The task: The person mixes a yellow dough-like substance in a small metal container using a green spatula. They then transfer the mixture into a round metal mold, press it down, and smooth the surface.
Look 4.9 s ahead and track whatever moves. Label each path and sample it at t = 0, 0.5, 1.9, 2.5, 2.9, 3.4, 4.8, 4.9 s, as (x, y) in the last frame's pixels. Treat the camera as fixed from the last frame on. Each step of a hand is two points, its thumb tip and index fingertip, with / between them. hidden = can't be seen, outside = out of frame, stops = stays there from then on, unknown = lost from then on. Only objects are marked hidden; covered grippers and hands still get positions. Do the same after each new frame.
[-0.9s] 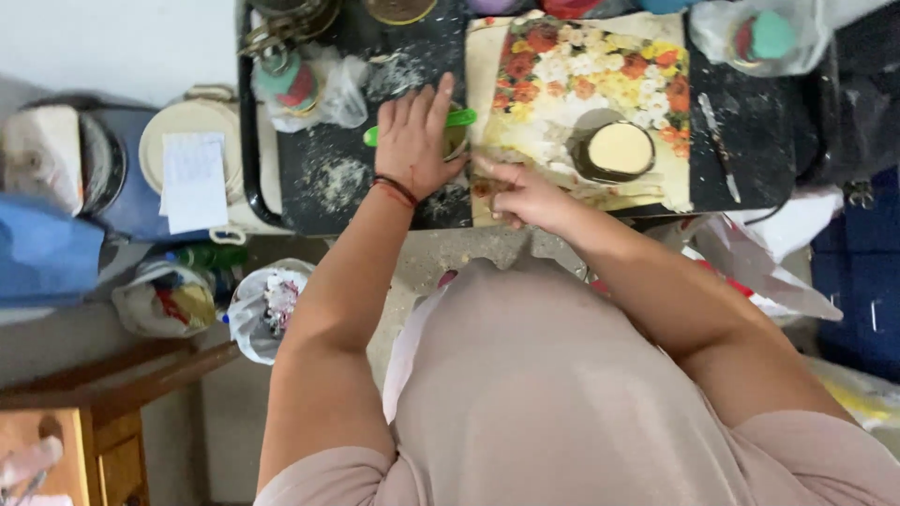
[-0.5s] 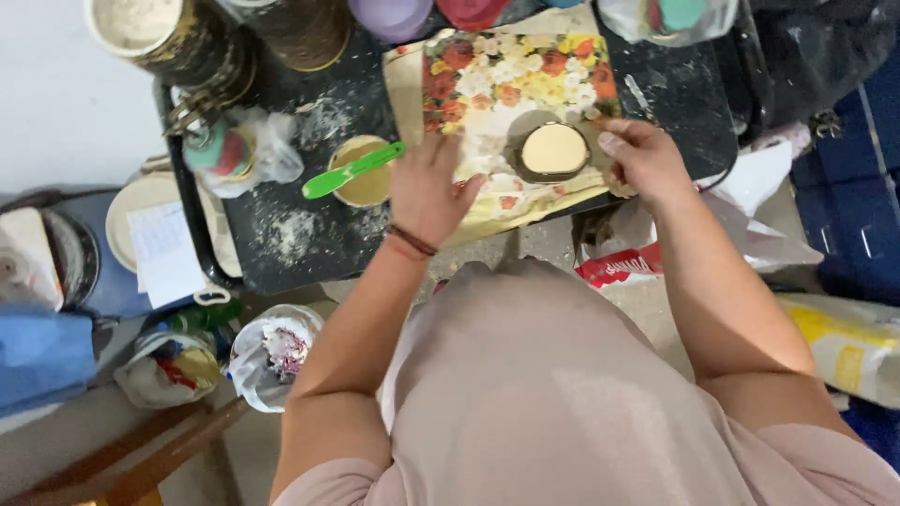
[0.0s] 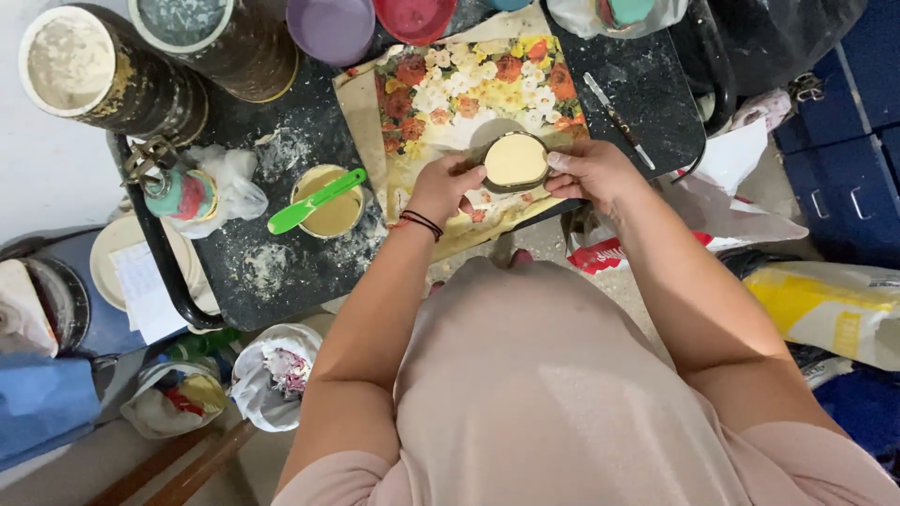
left hand: (488, 168)/(473, 161) (486, 164)/(473, 161) (487, 163)/(473, 159) (486, 161)/(474, 157) (485, 167)/(473, 162) (487, 166)/(474, 162) (380, 227)/(360, 203) (353, 231)/(326, 207)
right hand: (545, 157)/(550, 155) (549, 160)/(553, 160) (550, 158)/(555, 159) (548, 156)/(554, 159) (549, 157)/(553, 159) (550, 157)/(555, 160) (488, 130)/(521, 149) (454, 134)/(493, 162)

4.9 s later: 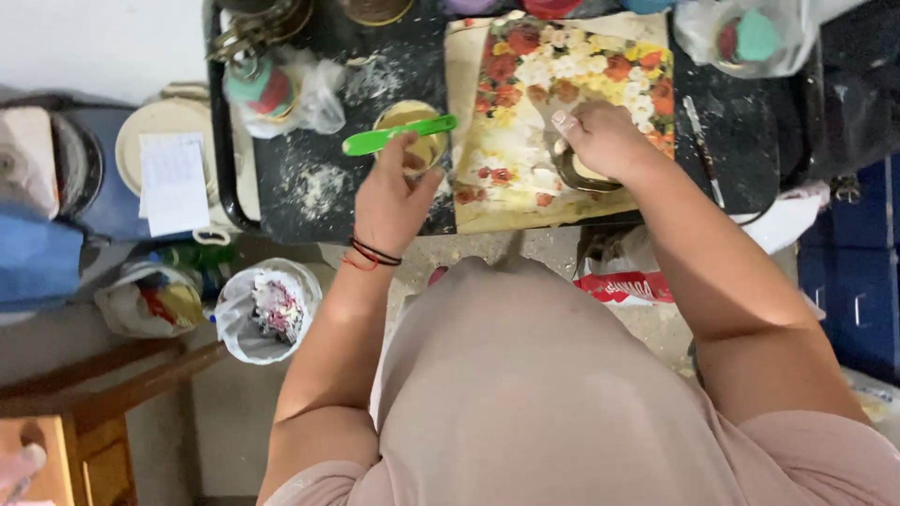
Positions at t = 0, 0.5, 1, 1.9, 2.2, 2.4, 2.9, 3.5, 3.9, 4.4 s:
left hand: (437, 171)/(416, 139) (432, 162)/(409, 85) (448, 166)/(412, 88) stops
right hand: (555, 110)/(578, 152) (466, 177)/(421, 157) (447, 192)/(425, 152) (620, 196)/(616, 211) (685, 184)/(647, 186) (578, 150)/(563, 148) (453, 193)/(443, 175) (474, 181)/(424, 149) (508, 185)/(440, 161) (496, 216)/(457, 173)

